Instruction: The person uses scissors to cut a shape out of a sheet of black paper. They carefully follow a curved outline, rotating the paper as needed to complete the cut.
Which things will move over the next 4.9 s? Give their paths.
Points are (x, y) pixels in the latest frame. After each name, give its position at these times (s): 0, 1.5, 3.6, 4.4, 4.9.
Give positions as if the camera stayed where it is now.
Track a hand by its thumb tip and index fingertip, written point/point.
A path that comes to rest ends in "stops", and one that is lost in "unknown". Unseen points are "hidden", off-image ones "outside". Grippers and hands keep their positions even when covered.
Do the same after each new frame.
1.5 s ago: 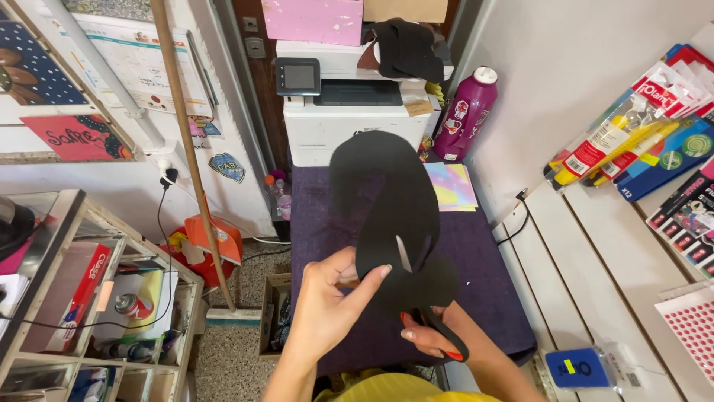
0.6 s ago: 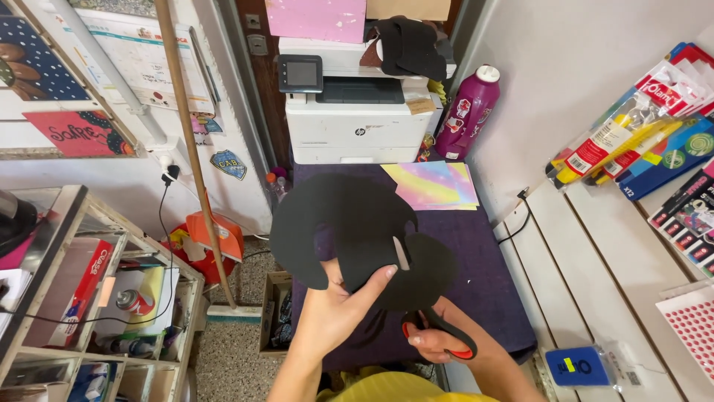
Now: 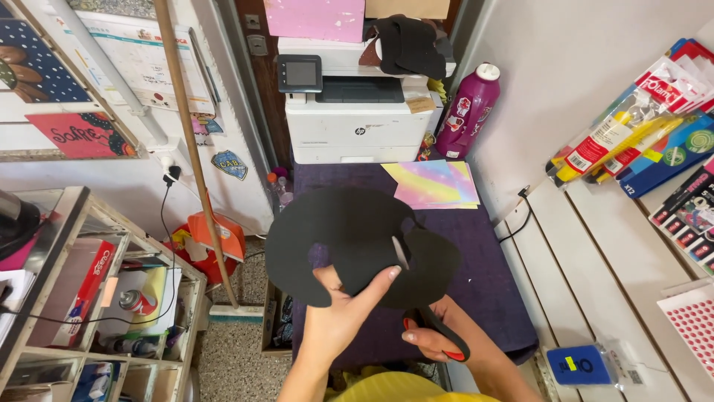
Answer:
black glitter paper shape: (363, 243) (371, 269) (380, 278) (378, 275) (382, 287)
scissors with black and red handles: (424, 313) (434, 322) hidden hidden (417, 295)
left hand: (390, 267)/(385, 254) (395, 277)/(387, 284) (399, 282)/(397, 275) (398, 276)/(399, 272) (384, 250)/(387, 248)

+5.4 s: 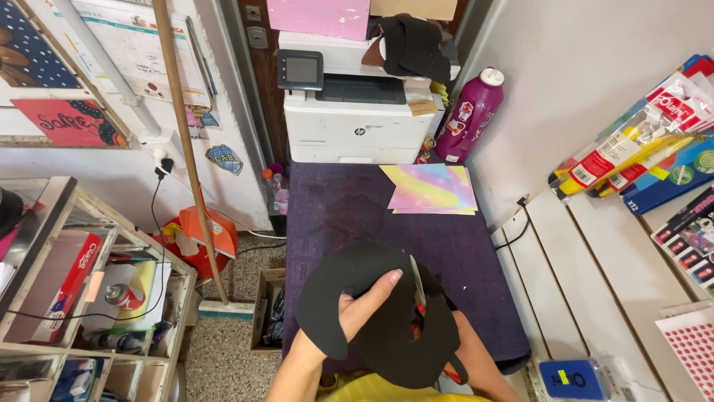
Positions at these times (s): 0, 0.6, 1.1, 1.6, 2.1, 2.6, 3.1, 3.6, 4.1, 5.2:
black glitter paper shape: (382, 308) (379, 314) (376, 307) (380, 297) (382, 288) (378, 282) (381, 289) (378, 291) (354, 251) (404, 266)
scissors with black and red handles: (421, 309) (430, 308) (435, 308) (438, 298) (442, 292) (441, 289) (439, 292) (446, 292) (406, 280) (474, 267)
left hand: (395, 275)/(400, 265) (402, 275)/(409, 273) (407, 271)/(416, 269) (412, 268)/(402, 276) (416, 262)/(419, 260) (408, 235)/(392, 250) (414, 247)/(407, 257) (412, 248)/(405, 259) (329, 242)/(368, 248) (365, 232)/(392, 223)
right hand: (412, 332)/(416, 342) (414, 336)/(432, 357) (422, 328)/(450, 351) (425, 317)/(447, 330) (424, 305)/(453, 329) (421, 302)/(456, 324) (419, 308)/(452, 324) (424, 302)/(451, 327) (395, 296)/(371, 308) (437, 290)/(444, 293)

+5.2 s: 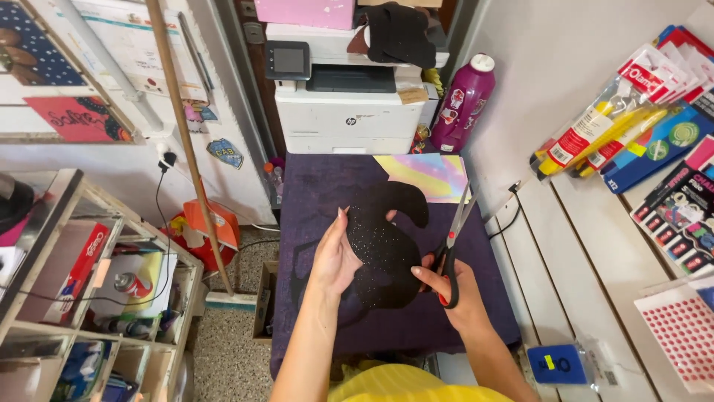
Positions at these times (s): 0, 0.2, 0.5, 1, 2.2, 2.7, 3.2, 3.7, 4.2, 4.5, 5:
black glitter paper shape: (383, 246) (379, 241) (373, 243) (368, 236) (365, 195) (359, 169) (407, 5) (400, 32) stops
scissors with black and red handles: (451, 246) (449, 238) (439, 231) (424, 217) (412, 180) (429, 163) (469, 21) (461, 72) (447, 250) (474, 267) (468, 264)
black paper offcut: (318, 285) (318, 285) (318, 285) (318, 285) (318, 285) (318, 285) (318, 285) (318, 285) (318, 285) (318, 285) (343, 274)
left hand: (340, 210)/(368, 203) (334, 219)/(374, 207) (344, 238)/(366, 218) (349, 235)/(351, 213) (339, 191)/(328, 166) (324, 175)/(323, 157) (256, 241)/(255, 225) (290, 281)/(274, 264) (298, 287)/(294, 263) (298, 291)/(289, 275) (329, 310)/(315, 298)
right hand: (414, 269)/(421, 272) (415, 262)/(424, 261) (409, 257)/(417, 256) (402, 244)/(412, 242) (388, 204)/(390, 194) (398, 186)/(401, 182) (437, 37)/(442, 36) (439, 72)/(446, 81) (448, 268)/(458, 274) (479, 282)/(483, 293) (483, 271)/(486, 277)

